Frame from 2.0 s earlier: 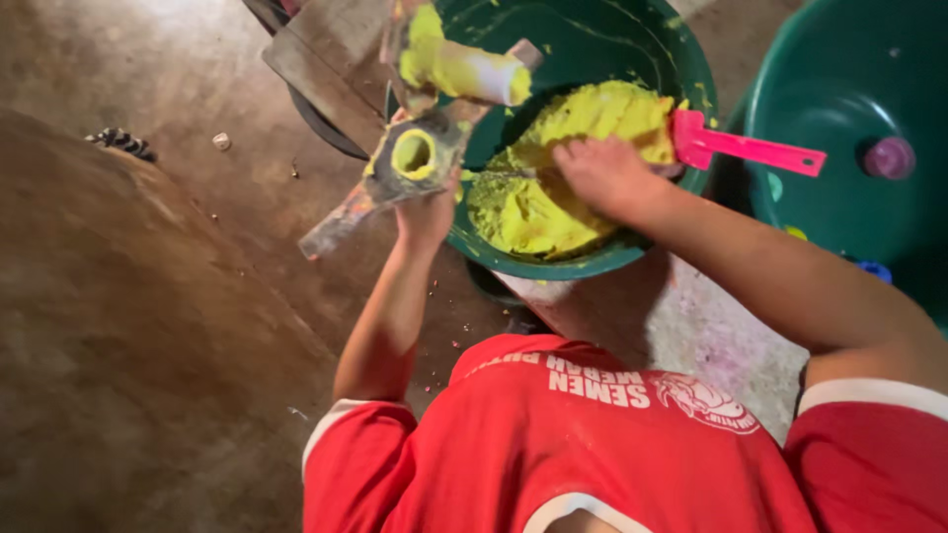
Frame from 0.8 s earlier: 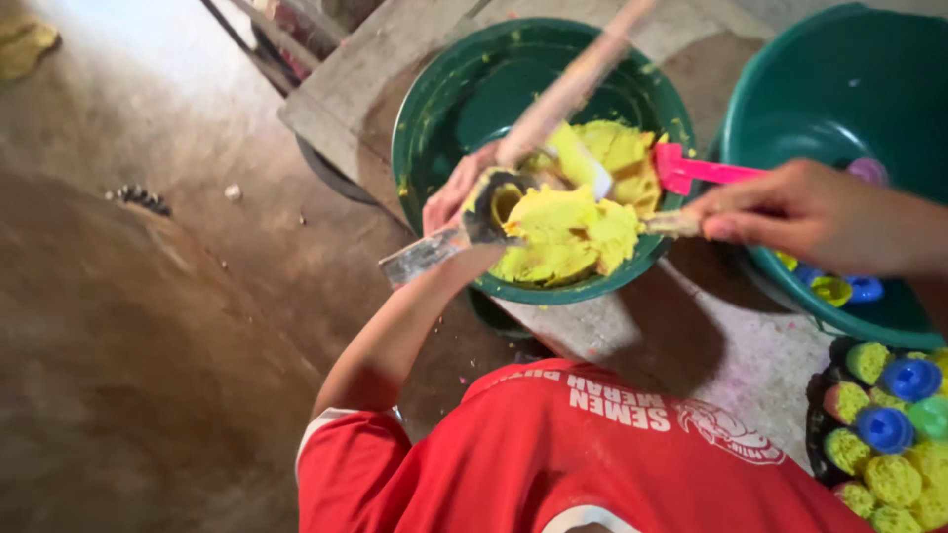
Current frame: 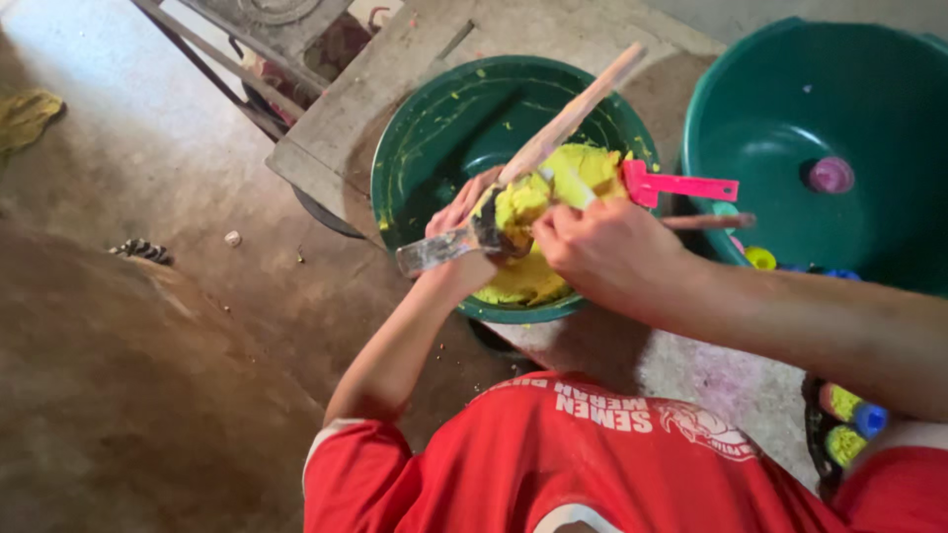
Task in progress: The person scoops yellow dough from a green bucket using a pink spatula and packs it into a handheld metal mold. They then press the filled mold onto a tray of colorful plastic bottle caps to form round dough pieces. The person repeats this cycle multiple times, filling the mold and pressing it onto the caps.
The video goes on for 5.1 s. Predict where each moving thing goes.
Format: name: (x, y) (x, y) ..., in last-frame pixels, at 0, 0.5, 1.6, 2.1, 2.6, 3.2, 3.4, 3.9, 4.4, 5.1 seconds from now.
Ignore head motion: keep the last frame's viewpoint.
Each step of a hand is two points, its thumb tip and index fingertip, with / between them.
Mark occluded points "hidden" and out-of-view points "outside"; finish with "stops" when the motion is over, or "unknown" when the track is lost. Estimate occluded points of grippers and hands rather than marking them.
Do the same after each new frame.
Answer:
wood and metal dough press: (511, 204) (511, 199) (500, 180) (456, 131) (457, 139) (648, 255) (678, 320) (779, 430) outside outside
flat wooden stick: (674, 224) (683, 183) (667, 207) (536, 185) (537, 208) (523, 234) stops
left hand: (517, 228)/(511, 166) (536, 228)/(523, 168) (514, 201)/(501, 143) (472, 142)/(446, 100) (475, 163)/(465, 125) (590, 318)/(622, 269) (623, 356)/(654, 301) (754, 477)/(758, 472) (802, 434)/(820, 419) (737, 377)/(731, 378)
right hand: (559, 228)/(559, 217) (577, 216)/(581, 209) (553, 200)/(549, 180) (557, 210)/(532, 161) (550, 229)/(543, 197) (669, 168)/(655, 132) (704, 313)/(739, 251) (825, 485)/(901, 426) outside outside

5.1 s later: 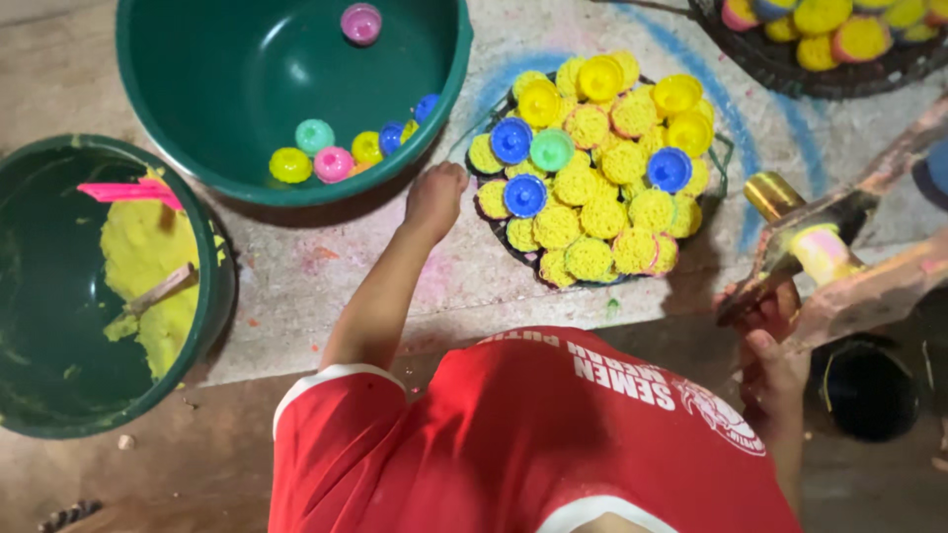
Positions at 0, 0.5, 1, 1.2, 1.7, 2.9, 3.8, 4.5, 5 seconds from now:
wood and metal dough press: (822, 249) (788, 253) (788, 267) (743, 237) (571, 268) (559, 185) (580, 173) (675, 162) (623, 207)
round black tray of colorful dough-filled molds: (595, 169) (606, 162) (625, 181) (610, 188) (582, 183) stops
left hand: (458, 185)/(456, 189) (482, 198)/(475, 188) (513, 267)/(514, 265) (493, 300)/(494, 295) (464, 164)/(539, 114) (474, 109)/(493, 107) (496, 76)/(509, 91) (537, 206)/(539, 150) (527, 108)/(551, 135)
right hand: (752, 339)/(770, 274) (732, 340)/(743, 276) (734, 347)/(747, 287) (721, 337)/(711, 272) (653, 284)/(598, 321) (609, 216)/(597, 252) (624, 200)/(626, 243) (713, 203)/(675, 226) (676, 229)/(664, 281)

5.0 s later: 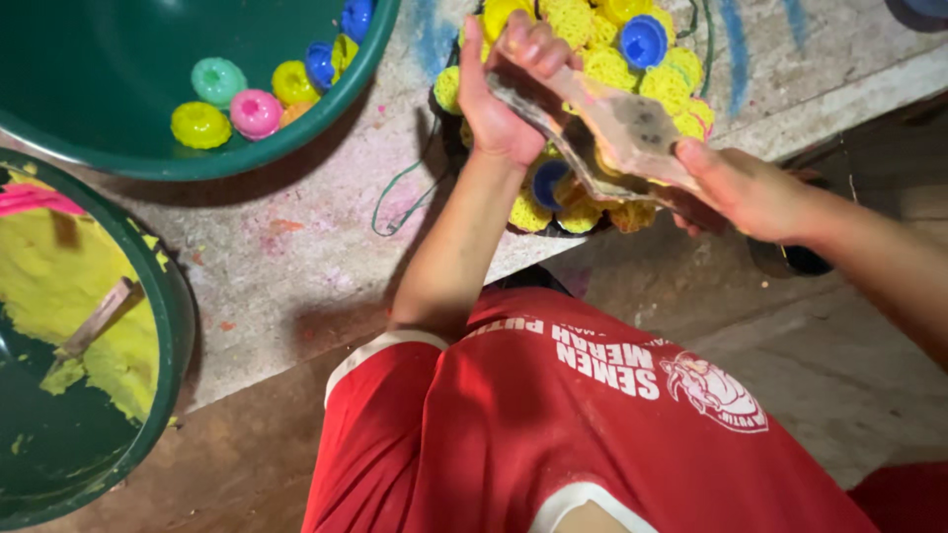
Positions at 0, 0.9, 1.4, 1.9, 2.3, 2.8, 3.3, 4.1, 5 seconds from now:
wood and metal dough press: (615, 136) (592, 133) (587, 127) (605, 127) (648, 81) outside outside outside outside
flat wooden stick: (92, 326) (92, 326) (92, 326) (92, 326) (92, 326) (92, 326) (92, 326) outside (22, 405)
left hand: (468, 24)/(510, 58) (456, 20)/(490, 61) (456, 14)/(491, 52) (487, 89)/(528, 102) (493, 226)/(517, 169) (336, 498)/(385, 456) outside outside outside
right hand: (681, 150)/(666, 209) (652, 151)/(658, 189) (654, 146)/(657, 185) (669, 156)/(671, 189) (705, 131)/(655, 133) outside outside outside outside

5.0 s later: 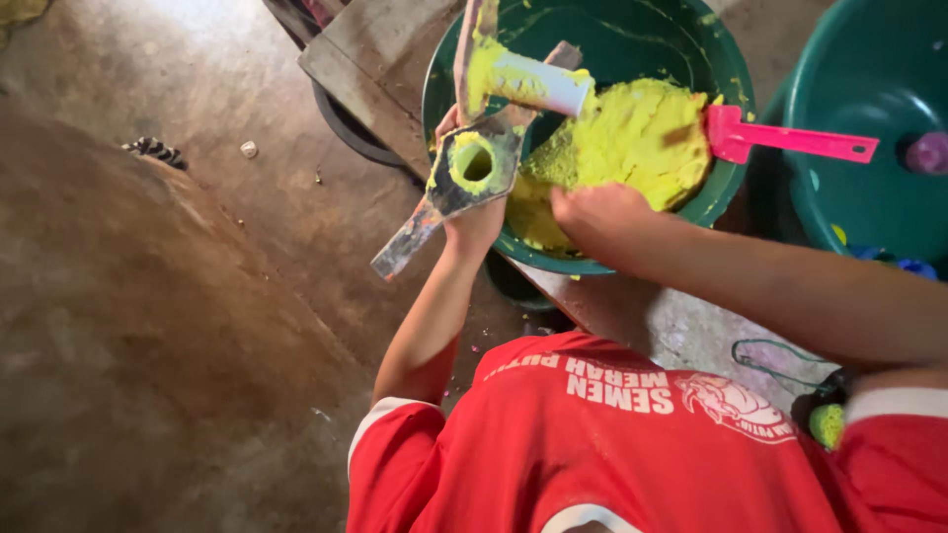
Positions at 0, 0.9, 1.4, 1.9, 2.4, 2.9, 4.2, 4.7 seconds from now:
wood and metal dough press: (477, 141) (584, 251) (565, 218) (567, 183) (608, 229) (582, 242) (623, 253) (601, 228)
flat wooden stick: (554, 197) (831, 299) (870, 298) (651, 263) (776, 252) (805, 291) (797, 301) (815, 311)
left hand: (513, 144)/(478, 106) (606, 285)/(613, 239) (586, 238)/(580, 178) (600, 208)/(588, 163) (598, 222)/(574, 145) (603, 266)/(617, 212) (638, 296)/(652, 211) (602, 259)/(624, 191)
right hand: (580, 217)/(566, 195) (826, 359)/(780, 319) (823, 323)/(797, 298) (714, 311)/(698, 263) (775, 302)/(751, 272) (852, 343)/(845, 329) (716, 315)/(723, 303) (734, 309)/(732, 271)

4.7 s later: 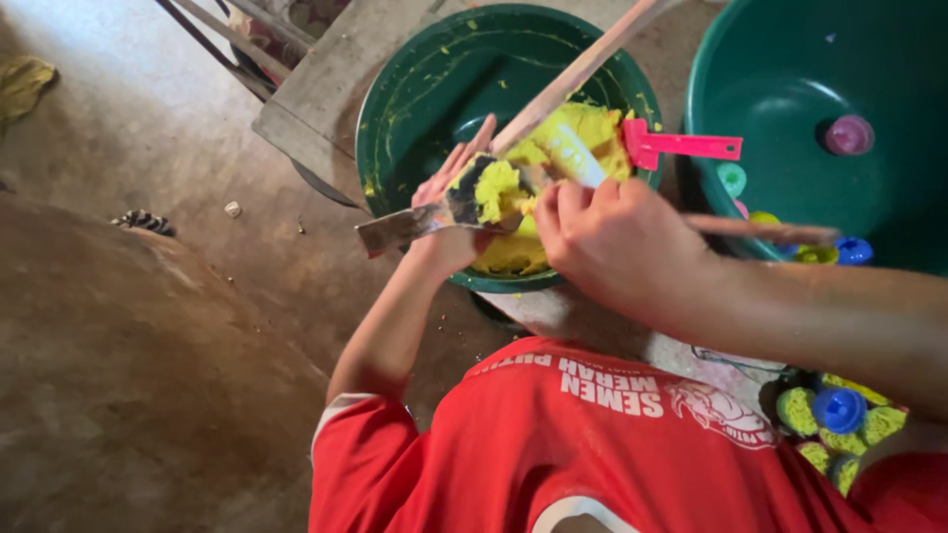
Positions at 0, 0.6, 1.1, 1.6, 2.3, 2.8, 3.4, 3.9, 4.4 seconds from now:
wood and metal dough press: (489, 185) (432, 137) (417, 105) (714, 308) (893, 455) outside outside outside outside
flat wooden stick: (689, 224) (520, 234) (552, 233) (547, 219) stops
round black tray of colorful dough-filled molds: (850, 429) (850, 429) (850, 429) (850, 429) (850, 429) (850, 429) outside outside (906, 500)
left hand: (499, 214)/(498, 147) (459, 161)/(445, 113) (449, 127)/(390, 88) (641, 356)/(669, 304) (814, 458)/(852, 443) (718, 395)/(731, 381) (722, 400)/(715, 389) (716, 397)/(719, 393) (664, 388)/(671, 383)
right hand: (582, 220)/(572, 188) (560, 252)/(541, 219) (582, 252)/(565, 223) (916, 284)/(830, 176) outside outside outside outside outside

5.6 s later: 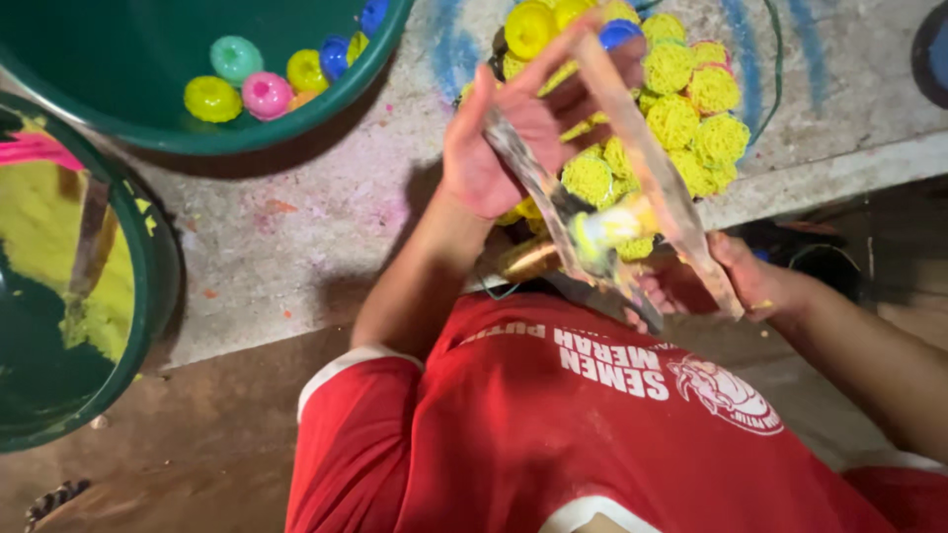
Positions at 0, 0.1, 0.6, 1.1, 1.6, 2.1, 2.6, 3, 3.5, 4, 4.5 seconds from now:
wood and metal dough press: (615, 222) (630, 224) (591, 142) (567, 130) (575, 134) (603, 121) (639, 115) (675, 185) (687, 174) (692, 174) (697, 161)
left hand: (474, 77)/(579, 33) (496, 100)/(598, 37) (454, 33)/outside (435, 12)/(475, 6) outside/(493, 3) outside (530, 155)/(527, 96) (565, 23)/(639, 46) (584, 45)/(614, 77) (599, 43)/(624, 79) (599, 31)/(620, 68)
right hand: (733, 221)/(640, 260) (726, 223)/(645, 266) (681, 148)/(629, 207) (642, 155)/(601, 201) (645, 153)/(616, 209) (656, 148)/(641, 201) (700, 164)/(654, 192) (754, 207)/(700, 240) (740, 200)/(730, 252) (743, 198)/(739, 247) (742, 191)/(729, 227)

